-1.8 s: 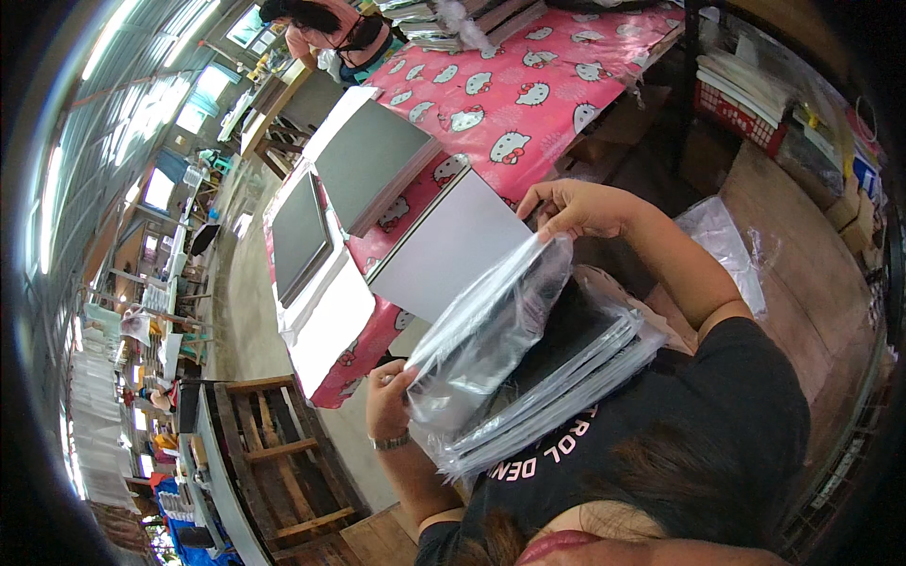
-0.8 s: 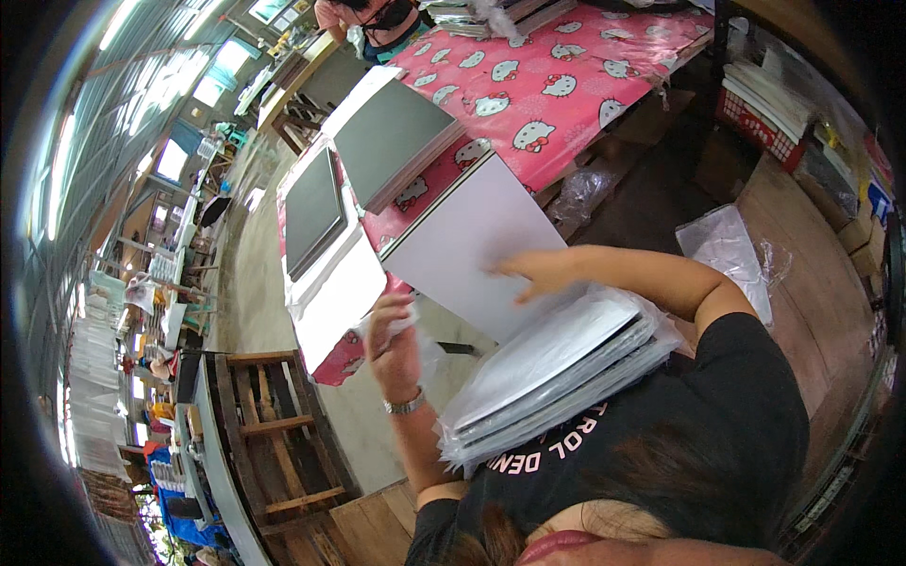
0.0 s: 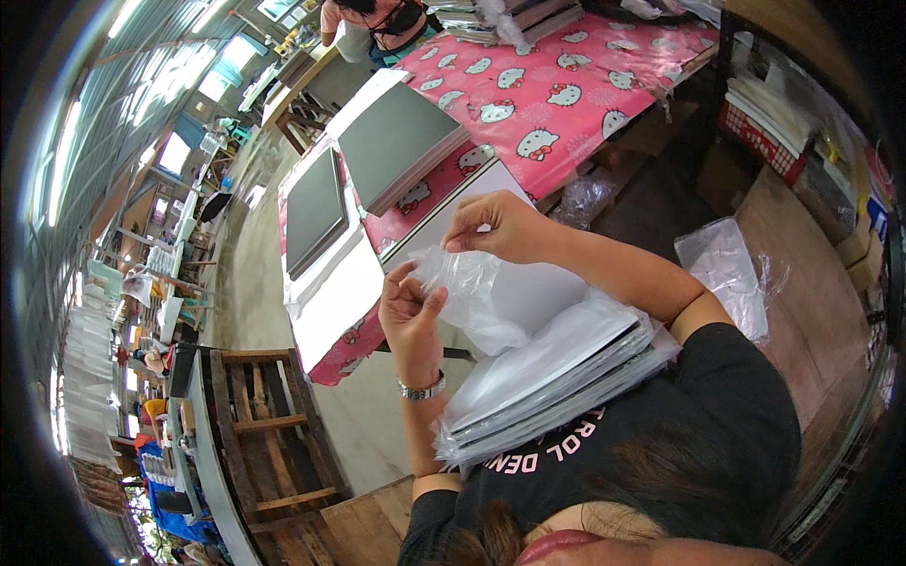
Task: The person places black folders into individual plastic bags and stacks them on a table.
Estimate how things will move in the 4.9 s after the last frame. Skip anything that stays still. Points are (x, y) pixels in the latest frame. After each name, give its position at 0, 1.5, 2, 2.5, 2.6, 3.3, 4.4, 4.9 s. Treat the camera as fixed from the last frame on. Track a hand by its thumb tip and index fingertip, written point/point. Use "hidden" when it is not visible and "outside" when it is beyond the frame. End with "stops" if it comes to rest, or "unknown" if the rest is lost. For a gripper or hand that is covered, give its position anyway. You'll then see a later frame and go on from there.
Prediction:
black and white folder: (521, 283) (521, 283) (521, 283) (521, 283) (478, 284) (494, 309) (546, 346) (546, 346)
clear plastic bag: (467, 294) (509, 286) (466, 282) (467, 264) (462, 249) (483, 288) (541, 350) (541, 350)
left hand: (442, 290)/(414, 263) (471, 379)/(474, 352) (382, 339)/(392, 315) (411, 296)/(380, 274) (410, 290)/(384, 266) (423, 323)/(419, 336) (435, 337)/(431, 338) (334, 295)/(335, 296)
right hand: (451, 247)/(456, 247) (527, 209)/(531, 222) (553, 204)/(527, 187) (549, 211)/(515, 183) (537, 194)/(504, 162) (553, 228)/(548, 218) (578, 274)/(569, 270) (551, 282)/(540, 279)

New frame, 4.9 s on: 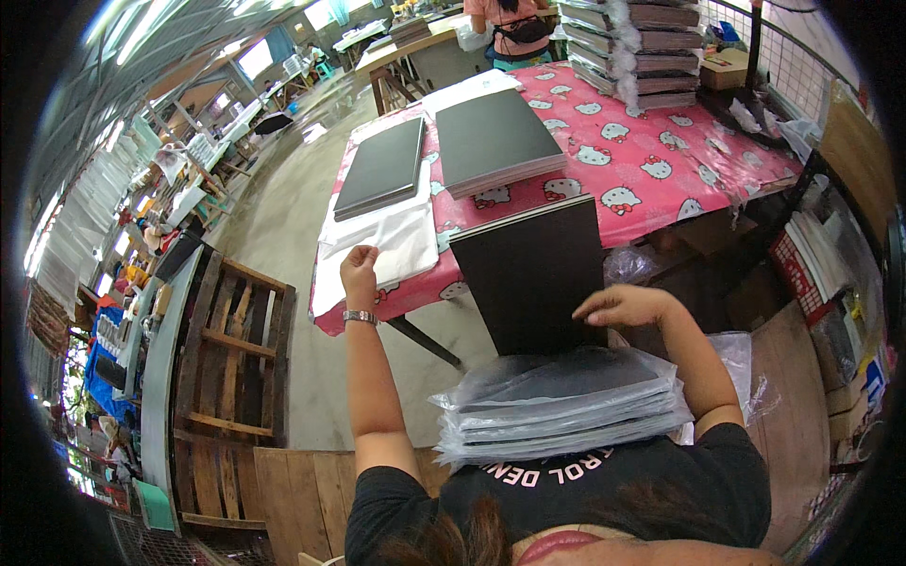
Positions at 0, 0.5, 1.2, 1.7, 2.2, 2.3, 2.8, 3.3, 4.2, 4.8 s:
clear plastic bag: (379, 252) (425, 291) (524, 292) (529, 297) (525, 295) (545, 302) (536, 292) (530, 309) (531, 336) (511, 318)
left hand: (375, 251)/(375, 253) (522, 297)/(511, 283) (511, 240)/(527, 249) (462, 227)/(483, 250) (497, 246)/(492, 242) (503, 248)/(495, 247) (505, 244)/(497, 236) (479, 244)/(479, 246) (431, 335)/(442, 327) (454, 357)/(464, 338)
right hand: (589, 323)/(577, 317) (515, 320)/(488, 249) (488, 276)/(496, 274) (545, 229)/(564, 235) (529, 238)/(531, 229) (531, 239)/(532, 234) (530, 220)/(538, 222) (517, 248)/(520, 260) (580, 311)/(567, 316) (600, 283)/(600, 286)

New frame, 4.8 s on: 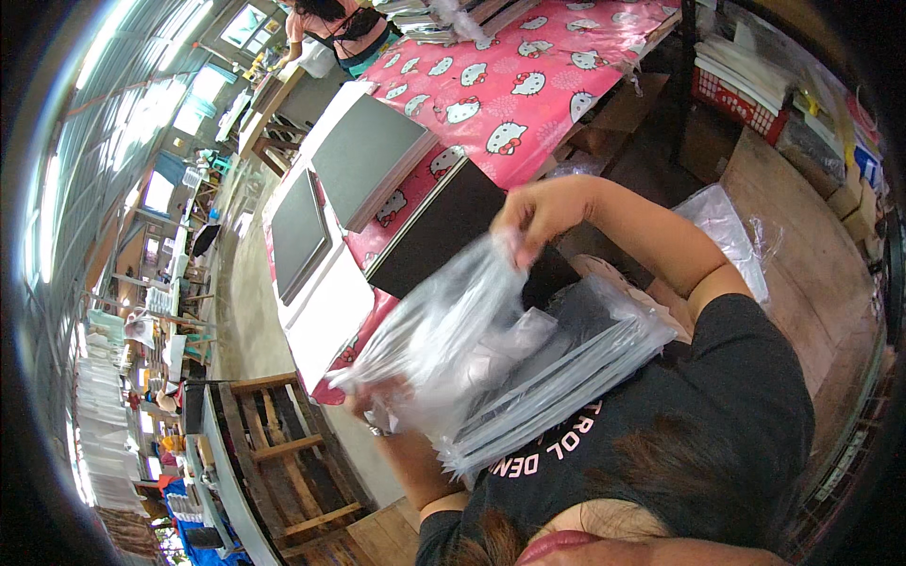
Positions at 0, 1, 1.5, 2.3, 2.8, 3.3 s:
black and white folder: (450, 238) (495, 260) (506, 288) (531, 339) (537, 343) (537, 343)
clear plastic bag: (446, 325) (428, 244) (469, 279) (526, 349) stops
clear plastic bag: hidden (450, 322) (439, 380) (415, 377) (451, 328) (454, 318)
left hand: (423, 383)/(426, 358) (355, 309)/(361, 304) (390, 342)/(387, 338) (375, 376)/(369, 365) (414, 306)/(407, 279) (404, 288)/(396, 292)
right hand: (509, 246)/(512, 247) (483, 189)/(459, 169) (521, 221)/(511, 215) (555, 292)/(543, 298) (450, 299)/(406, 259) (417, 260)/(420, 254)

